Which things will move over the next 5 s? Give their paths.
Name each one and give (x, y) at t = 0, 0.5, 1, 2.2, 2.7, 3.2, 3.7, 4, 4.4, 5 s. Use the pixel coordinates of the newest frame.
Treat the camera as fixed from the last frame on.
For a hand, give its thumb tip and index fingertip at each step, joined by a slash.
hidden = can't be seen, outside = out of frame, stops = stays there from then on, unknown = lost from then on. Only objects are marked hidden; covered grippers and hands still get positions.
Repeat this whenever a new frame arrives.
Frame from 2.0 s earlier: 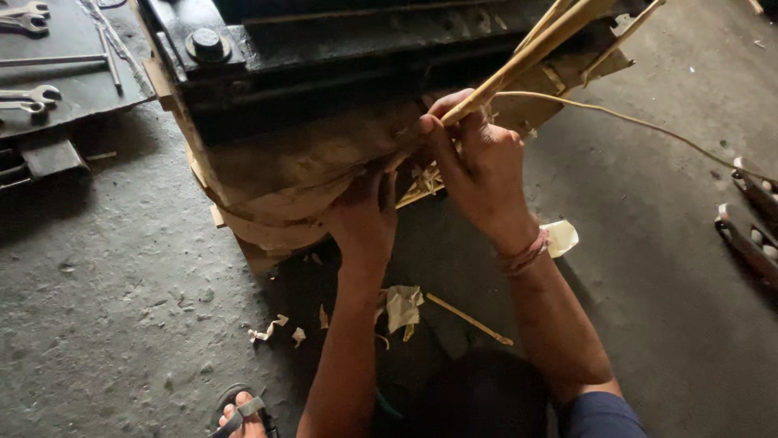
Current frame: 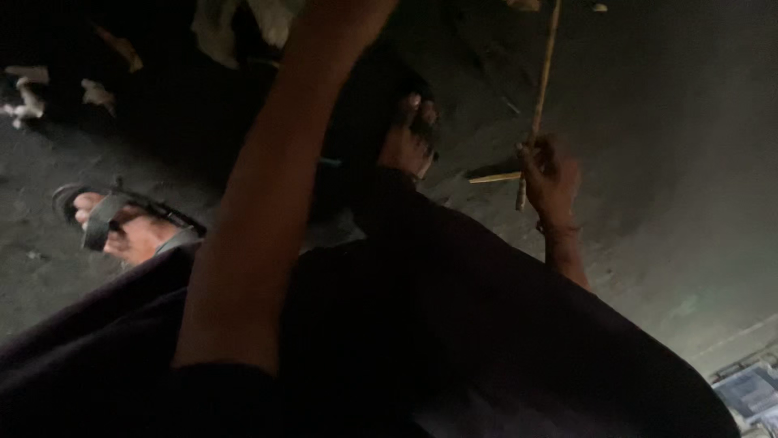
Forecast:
long tan paper sleeve tube: (545, 85) (492, 76) (466, 74) (446, 63) stops
right hand: (520, 147)/(535, 140) (489, 136)/(501, 132) (475, 121)/(486, 115) unknown

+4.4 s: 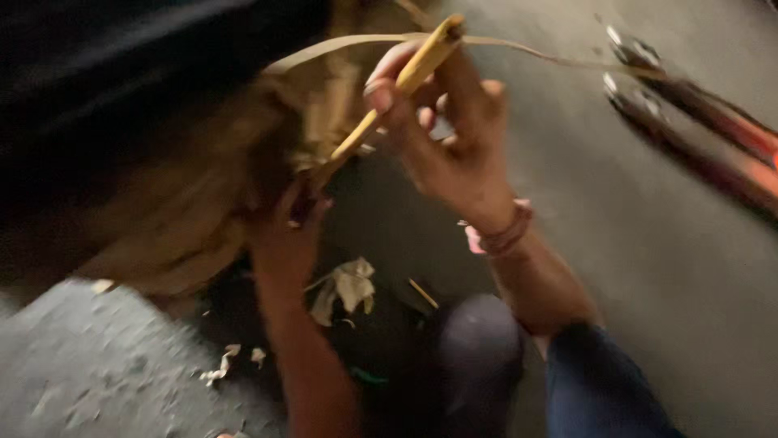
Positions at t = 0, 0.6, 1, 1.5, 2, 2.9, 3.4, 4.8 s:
long tan paper sleeve tube: (424, 294) (424, 294) (424, 294) (424, 294) (424, 294) (464, 349) (523, 247) outside
tan paper sleeve tube: (377, 116) (490, 191) (462, 233) (468, 225) (452, 227) (478, 305) hidden (500, 271)
left hand: (327, 203)/(305, 186) (402, 219)/(396, 201) (461, 241)/(456, 215) (427, 226)/(423, 204) (380, 221)/(376, 210) (423, 319)/(424, 316) (418, 218)/(425, 212) (272, 142)/(253, 129)
right hand: (397, 109)/(404, 103) (524, 184)/(504, 182) (491, 211)/(470, 213) (517, 227)/(494, 217) (525, 239)/(511, 230) (502, 337)/(502, 345) (454, 270)/(456, 259) (219, 78)/(236, 76)

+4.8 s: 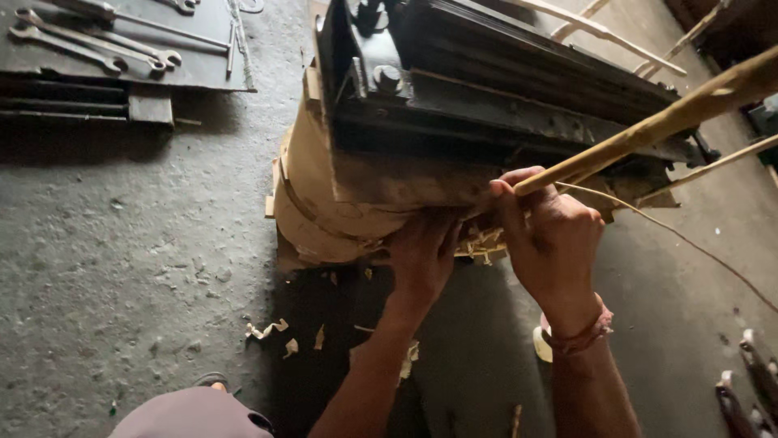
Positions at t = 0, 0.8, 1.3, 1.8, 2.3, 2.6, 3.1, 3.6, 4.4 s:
long tan paper sleeve tube: (596, 156) (599, 163) (546, 373) (548, 390) (560, 400) (549, 391) (516, 383) outside outside
left hand: (459, 222)/(457, 207) (449, 226)/(451, 209) (459, 285)/(461, 273) (454, 302)/(459, 291) (463, 300)/(472, 293) (454, 290)/(470, 286) (485, 319)/(487, 302) (568, 422)/(583, 412) outside
right hand: (499, 179)/(503, 182) (497, 185)/(502, 190) (527, 355)/(539, 345) outside outside outside outside outside outside

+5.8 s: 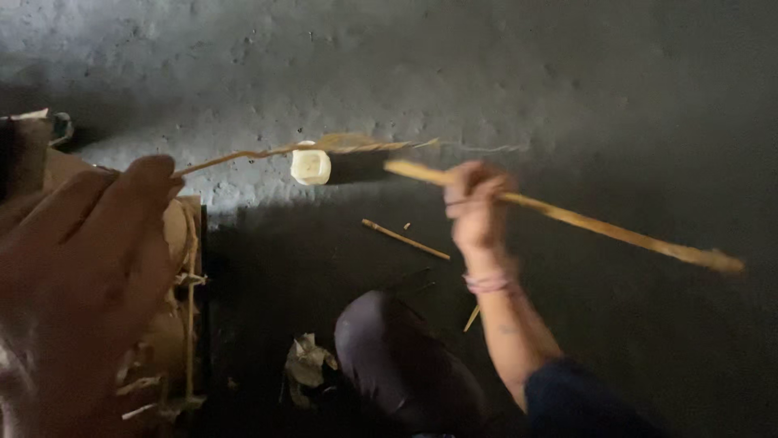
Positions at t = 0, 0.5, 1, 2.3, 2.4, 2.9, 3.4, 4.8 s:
long tan paper sleeve tube: (559, 214) (414, 224) (481, 207) (471, 218) (462, 216) (492, 197) (532, 199) (453, 325)
paper-wrapped lead wire: (231, 157) (88, 251) (162, 262) (174, 209) (163, 205) (165, 198) (187, 178) hidden
left hand: (165, 202)/(159, 175) (257, 193)/(253, 178) (317, 212)/(319, 198) (350, 157)/(346, 161) (344, 139)/(343, 136) (361, 193)/(377, 152) (397, 135)/(401, 115) unknown
right hand: (507, 194)/(460, 198) (311, 168)/(324, 204) (402, 192)/(409, 187) (465, 131)/(439, 156) (459, 127)/(439, 159) (469, 82)/(466, 114) (534, 118)/(502, 130) (475, 362)/(495, 361)

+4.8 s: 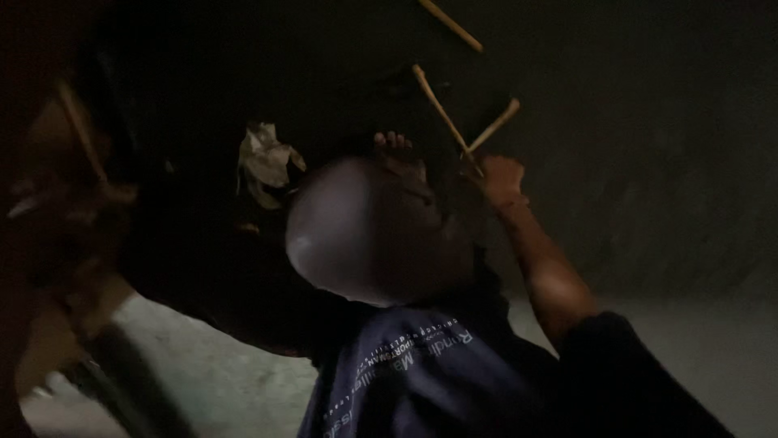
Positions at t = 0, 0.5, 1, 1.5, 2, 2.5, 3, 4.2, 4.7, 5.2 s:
long tan paper sleeve tube: (452, 128) (443, 134) (443, 134) (443, 134) (443, 134) (443, 134) (443, 134) (443, 134) (434, 126) (470, 121)
metal pliers: (407, 83) (429, 42) outside outside outside outside outside hidden (539, 75) (539, 75)
right hand: (461, 170)/(481, 172) (371, 68)/(352, 44) outside outside outside outside outside (443, 101)/(463, 77) (415, 113)/(425, 104) outside

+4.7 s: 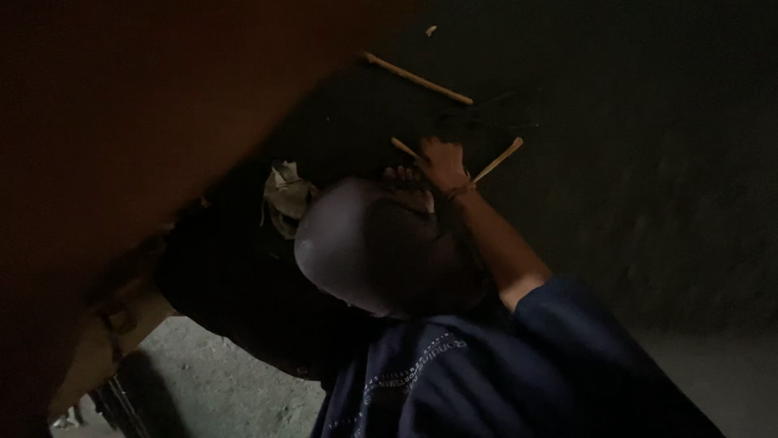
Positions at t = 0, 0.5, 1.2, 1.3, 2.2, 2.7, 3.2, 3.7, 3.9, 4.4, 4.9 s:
long tan paper sleeve tube: (432, 164) (443, 171) (538, 228) (510, 248) outside hidden hidden hidden hidden hidden hidden
paper-wrapped lead wire: hidden hidden (253, 275) (253, 275) outside outside outside outside outside hidden hidden
right hand: (416, 153)/(425, 145) outside (601, 10)/outside (576, 11)/(554, 5) (681, 22)/(644, 8) outside outside outside outside outside unknown

